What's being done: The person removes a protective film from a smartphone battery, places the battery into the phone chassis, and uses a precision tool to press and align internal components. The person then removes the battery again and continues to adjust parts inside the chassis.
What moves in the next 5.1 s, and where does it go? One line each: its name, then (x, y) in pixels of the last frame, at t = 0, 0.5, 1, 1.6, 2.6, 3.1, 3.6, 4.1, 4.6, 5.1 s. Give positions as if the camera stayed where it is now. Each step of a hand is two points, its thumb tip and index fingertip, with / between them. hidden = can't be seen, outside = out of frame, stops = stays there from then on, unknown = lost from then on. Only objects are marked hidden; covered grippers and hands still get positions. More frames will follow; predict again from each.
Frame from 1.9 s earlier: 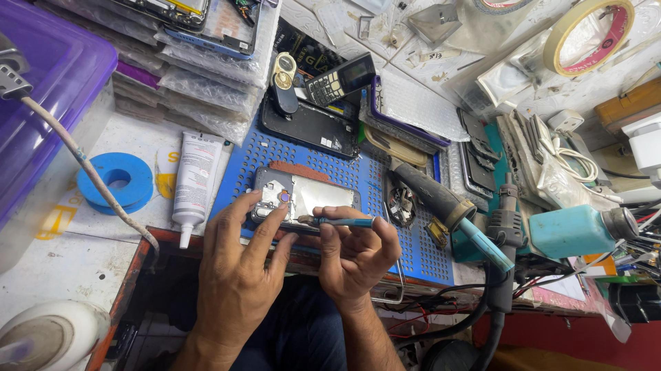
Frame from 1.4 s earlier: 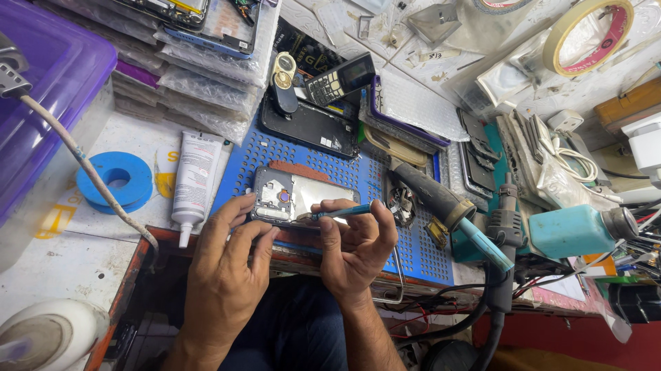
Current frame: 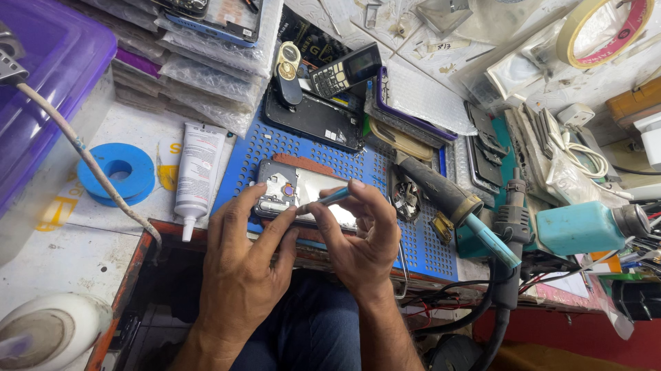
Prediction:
blue precision screwdriver: (327, 200) (323, 200) (335, 199) (320, 196) (324, 200) (355, 209) (343, 218) (314, 267) (353, 233) (365, 206)
left hand: (296, 238)/(293, 213) (295, 237)/(293, 210) (296, 237)/(287, 202) (295, 237)/(295, 211) (295, 238)/(295, 212) (295, 238)/(287, 202) (301, 235)/(286, 204) (294, 233)/(288, 205) (302, 231)/(289, 204) (293, 221)/(281, 213)
right hand: (309, 206)/(354, 174) (308, 214)/(350, 180) (325, 214)/(372, 183) (301, 222)/(344, 185) (303, 213)/(347, 188) (352, 218)/(417, 212) (342, 226)/(386, 212) (303, 262)/(338, 293) (353, 240)/(399, 238) (367, 211)/(412, 202)

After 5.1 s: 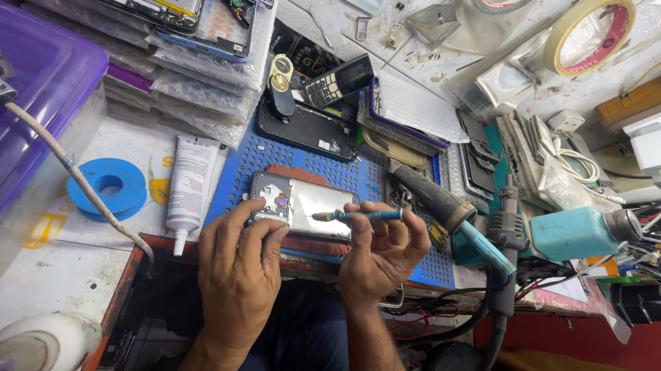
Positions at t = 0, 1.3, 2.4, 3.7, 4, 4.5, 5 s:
blue precision screwdriver: (357, 215) (324, 182) (339, 175) (317, 154) (315, 157) (306, 154) (323, 155)
left hand: (286, 232)/(274, 224) (279, 204)/(271, 190) (284, 209)/(278, 192) (279, 208)/(271, 196) stops
right hand: (360, 220)/(404, 210) (302, 190)/(346, 156) (334, 183)/(380, 151) (297, 171)/(340, 128) (296, 172)/(333, 128) (292, 187)/(329, 137) (315, 167)/(357, 126)

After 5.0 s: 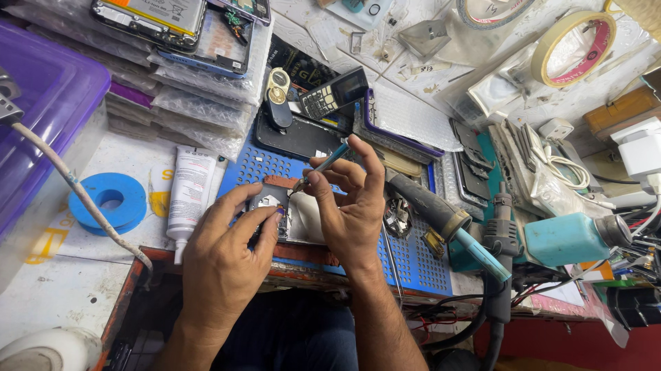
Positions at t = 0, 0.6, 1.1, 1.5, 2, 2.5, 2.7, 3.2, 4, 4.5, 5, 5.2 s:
blue precision screwdriver: (321, 166) (401, 224) (401, 229) (409, 230) (393, 219) (297, 196) (294, 195) (286, 186) (279, 192) (300, 189) (290, 189) (283, 195)
left hand: (278, 218)/(269, 207) (284, 216)/(271, 207) (321, 130)/(312, 132) (325, 138)/(329, 122) (311, 254)/(247, 165) (286, 256)/(203, 183) (286, 254)/(197, 190) (248, 244)/(195, 195) (227, 230)/(223, 198) (229, 230)/(226, 202) (251, 246)/(253, 216) (249, 247)/(253, 215)
right hand: (314, 178)/(354, 139) (393, 227)/(454, 222) (389, 234)/(440, 223) (398, 236)/(450, 226) (388, 226)/(443, 208) (283, 212)/(326, 176) (282, 209)/(322, 172) (267, 213)/(309, 160) (261, 223)/(303, 176) (293, 202)/(336, 160) (278, 206)/(317, 161) (265, 202)/(299, 158)

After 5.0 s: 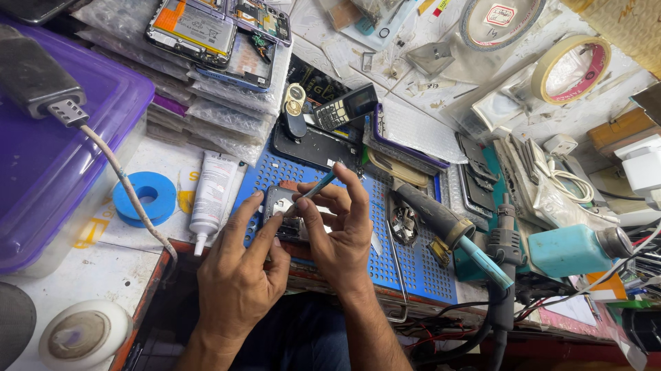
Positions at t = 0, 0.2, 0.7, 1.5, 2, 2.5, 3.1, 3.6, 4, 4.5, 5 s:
blue precision screwdriver: (312, 191) (306, 195) (297, 191) (296, 192) (319, 196) (302, 202) (285, 198) (278, 196) (285, 206) (283, 203) (309, 200)
left hand: (275, 241)/(278, 214) (273, 242)/(278, 213) (274, 239)/(276, 213) (276, 239)/(277, 213) (282, 230)/(269, 211) (258, 232)/(255, 218) (254, 235)/(254, 224) (254, 239)/(261, 219) (256, 240)/(263, 220) (257, 235)/(260, 221) (265, 234)/(263, 221)
right hand: (300, 205)/(337, 166) (290, 201)/(323, 162) (287, 216)/(319, 169) (287, 223)/(318, 174) (310, 210)/(354, 171) (291, 219)/(328, 180) (269, 236)/(303, 189) (271, 228)/(292, 175) (266, 216)/(297, 175) (271, 233)/(303, 191) (297, 216)/(343, 175)

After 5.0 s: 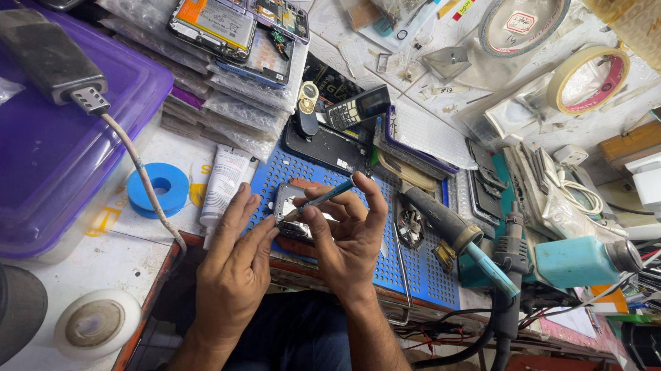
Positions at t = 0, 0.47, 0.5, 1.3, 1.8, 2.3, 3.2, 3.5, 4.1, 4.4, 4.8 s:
blue precision screwdriver: (320, 199) (328, 171) (326, 170) (313, 174) (313, 176) (315, 171) (326, 174) (328, 174) (342, 182) (346, 189) (379, 208)
left hand: (274, 231)/(273, 218) (279, 227)/(272, 218) (278, 227)/(272, 218) (278, 226)/(272, 218) (278, 224)/(273, 215) (283, 222)/(277, 211) (283, 219)/(279, 209) (283, 220)/(278, 209) (293, 216)/(289, 205) (301, 214)/(294, 205) (305, 203)/(301, 190)
right hand: (307, 214)/(356, 175) (319, 184)/(363, 148) (316, 182)/(360, 146) (305, 183)/(336, 141) (295, 182)/(335, 143) (298, 190)/(339, 146) (318, 185)/(359, 149) (319, 185)/(361, 151) (330, 192)/(376, 161) (333, 198)/(380, 168) (368, 214)/(423, 200)

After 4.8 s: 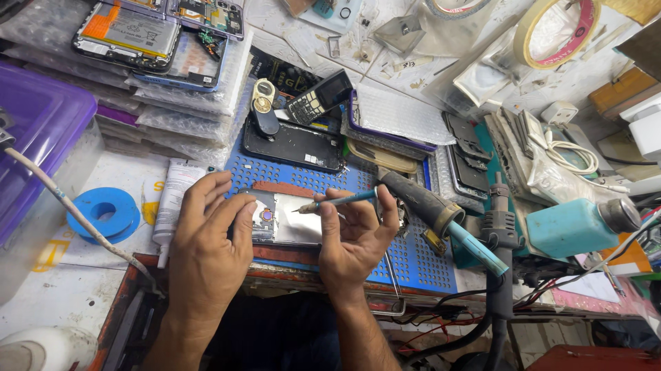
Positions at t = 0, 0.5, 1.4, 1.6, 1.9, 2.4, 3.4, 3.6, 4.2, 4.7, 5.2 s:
blue precision screwdriver: (337, 201) (349, 212) (361, 215) (351, 205) (280, 158) (265, 156) (251, 163) (246, 156) (247, 156) (268, 155) (251, 164)
left hand: (255, 207)/(249, 195) (275, 224)/(268, 215) (297, 142)/(304, 136) (269, 180)/(275, 158) (234, 206)/(234, 164) (229, 202)/(216, 158) (231, 198)/(234, 183) (233, 197)/(236, 184) (233, 199)/(235, 185) (228, 198)/(230, 178) (233, 201)/(235, 185)
right hand: (328, 209)/(381, 187) (339, 220)/(390, 200) (349, 220)/(402, 205) (340, 210)/(392, 192) (272, 169)/(308, 127) (254, 170)/(288, 125) (240, 178)/(258, 131) (240, 190)/(258, 130) (240, 177)/(256, 124) (268, 166)/(292, 122) (250, 176)/(266, 132)

